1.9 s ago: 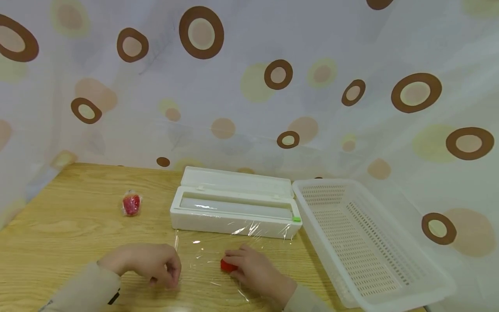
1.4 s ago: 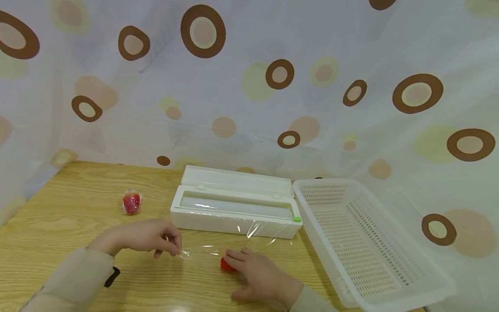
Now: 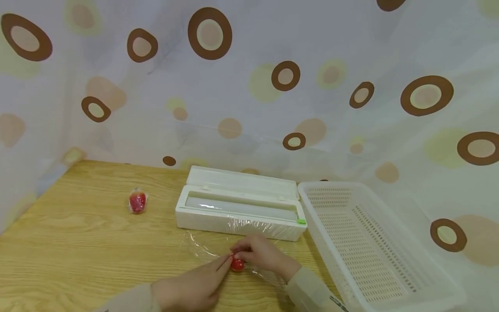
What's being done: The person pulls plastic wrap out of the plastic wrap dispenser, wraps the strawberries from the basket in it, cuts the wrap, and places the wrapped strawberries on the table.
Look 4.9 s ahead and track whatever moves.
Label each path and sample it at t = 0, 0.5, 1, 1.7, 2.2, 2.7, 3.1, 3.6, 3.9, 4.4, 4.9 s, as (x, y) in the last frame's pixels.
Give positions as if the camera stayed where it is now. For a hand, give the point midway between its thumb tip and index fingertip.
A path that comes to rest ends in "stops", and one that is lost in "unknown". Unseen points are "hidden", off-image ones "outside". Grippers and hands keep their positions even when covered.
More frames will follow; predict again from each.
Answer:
red strawberry: (237, 263) (237, 261) (238, 257) (240, 258) (240, 255) (240, 254) (238, 254) (238, 254) (238, 254) (239, 252) (241, 247)
clear plastic wrap sheet: (234, 249) (234, 246) (236, 246) (240, 245) (240, 245) (240, 244) (240, 243) (238, 241) (239, 242) (240, 240) (240, 238)
left hand: (232, 269) (239, 258) (242, 256) (240, 256) (241, 254) (240, 254) (241, 255) (241, 255) (241, 256) (241, 251) (241, 248)
right hand: (239, 249) (238, 243) (247, 245) (272, 245) (249, 254) (253, 253) (254, 255) (248, 250) (250, 252) (251, 249) (249, 245)

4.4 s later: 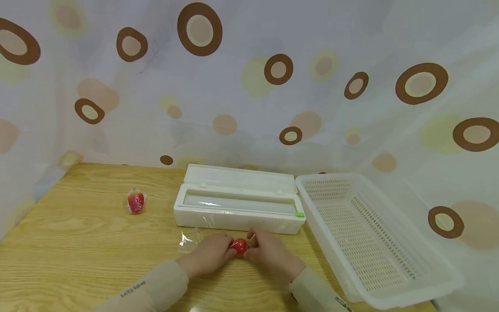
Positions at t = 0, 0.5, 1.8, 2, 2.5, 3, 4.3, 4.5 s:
red strawberry: (239, 247) (241, 242) (242, 236) (242, 236) (241, 235) (242, 233) (242, 228) (243, 230)
clear plastic wrap sheet: (239, 236) (240, 233) (240, 226) (241, 226) stops
left hand: (241, 246) (241, 243) (238, 233) (238, 230) (237, 230) (237, 227) stops
right hand: (251, 243) (249, 240) (246, 235) (246, 234) (258, 230) (269, 225) (263, 226) (266, 229)

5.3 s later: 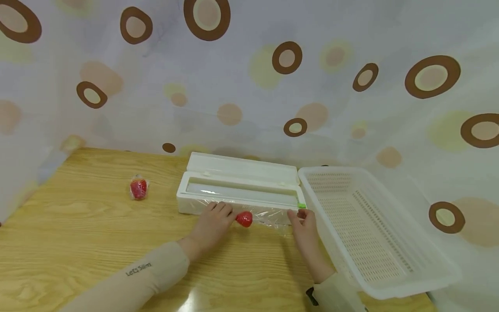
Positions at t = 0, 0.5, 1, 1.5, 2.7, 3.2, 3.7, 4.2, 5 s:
clear plastic wrap sheet: (249, 215) (248, 216) (248, 214) (248, 217) (237, 217) (236, 217) (229, 218) (227, 218) (253, 225)
left hand: (238, 215) (237, 216) (237, 215) (238, 215) (308, 208) (302, 208) (293, 208) (288, 204) (272, 201)

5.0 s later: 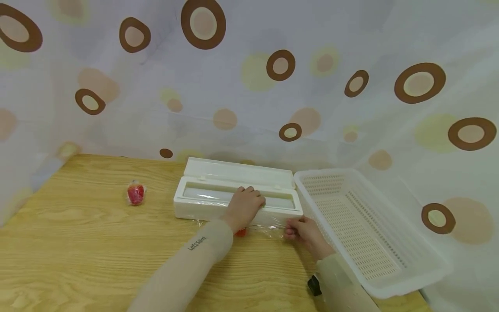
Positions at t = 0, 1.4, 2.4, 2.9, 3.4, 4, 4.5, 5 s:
left hand: (269, 204) (243, 200) (222, 198) (219, 198) (214, 198) (205, 197) (198, 196) (195, 196)

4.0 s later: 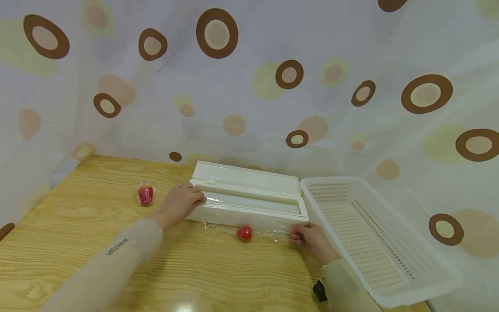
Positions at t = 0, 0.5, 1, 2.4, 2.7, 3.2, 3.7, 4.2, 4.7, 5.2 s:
red strawberry: (245, 233) (245, 233) (245, 233) (248, 232) (265, 234) (267, 235) (264, 235) (255, 227) (253, 217) (254, 216)
clear plastic wrap sheet: (249, 231) (249, 231) (250, 231) (250, 233) (257, 234) (264, 234) (262, 236) (256, 228) (253, 217) (256, 218)
left hand: (212, 200) (206, 199) (203, 199) (211, 232) (219, 230) (254, 229) (255, 233) (260, 224) (261, 214) (261, 211)
right hand: (297, 225) (296, 225) (297, 225) (297, 231) (305, 222) (280, 228) (269, 235) (260, 227) (264, 218) (270, 215)

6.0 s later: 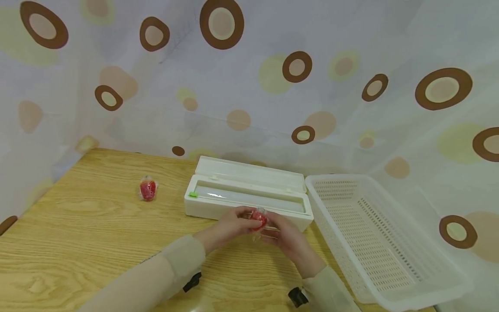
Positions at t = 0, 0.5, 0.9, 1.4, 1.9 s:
red strawberry: (259, 219) (256, 218) (255, 221) (247, 217) hidden
clear plastic wrap sheet: (259, 219) (257, 217) (255, 220) (247, 215) hidden
left hand: (265, 213) (263, 215) (260, 214) (251, 209) unknown
right hand: (268, 212) (265, 211) (263, 212) (254, 207) unknown

